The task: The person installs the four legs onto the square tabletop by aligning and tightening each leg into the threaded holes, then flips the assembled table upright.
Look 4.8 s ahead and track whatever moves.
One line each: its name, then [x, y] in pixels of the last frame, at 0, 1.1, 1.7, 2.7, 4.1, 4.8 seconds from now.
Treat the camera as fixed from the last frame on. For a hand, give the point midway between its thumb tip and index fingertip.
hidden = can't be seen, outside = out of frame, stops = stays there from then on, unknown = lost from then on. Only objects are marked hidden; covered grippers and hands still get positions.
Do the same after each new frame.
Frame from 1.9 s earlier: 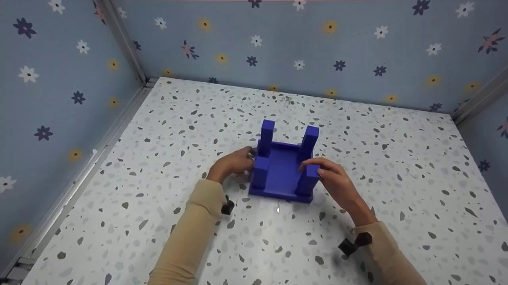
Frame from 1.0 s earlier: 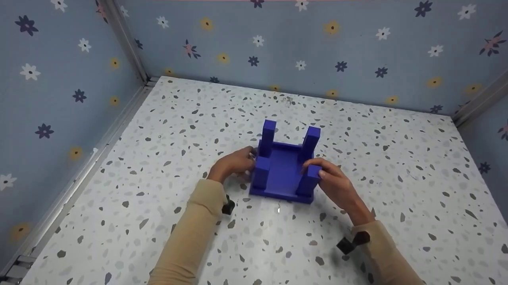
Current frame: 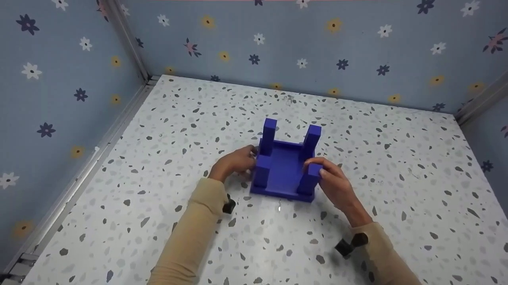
blue square tabletop with attached legs: [284, 169] [285, 170] [284, 170] [288, 161] [297, 152] [309, 141]
blue square table leg: [310, 178] [310, 179] [310, 179] [313, 182] [317, 192] [323, 187]
left hand: [254, 155] [254, 155] [254, 153] [257, 145] [263, 139] [268, 134]
right hand: [307, 163] [314, 155] [311, 160] [314, 154] [320, 150] [336, 147]

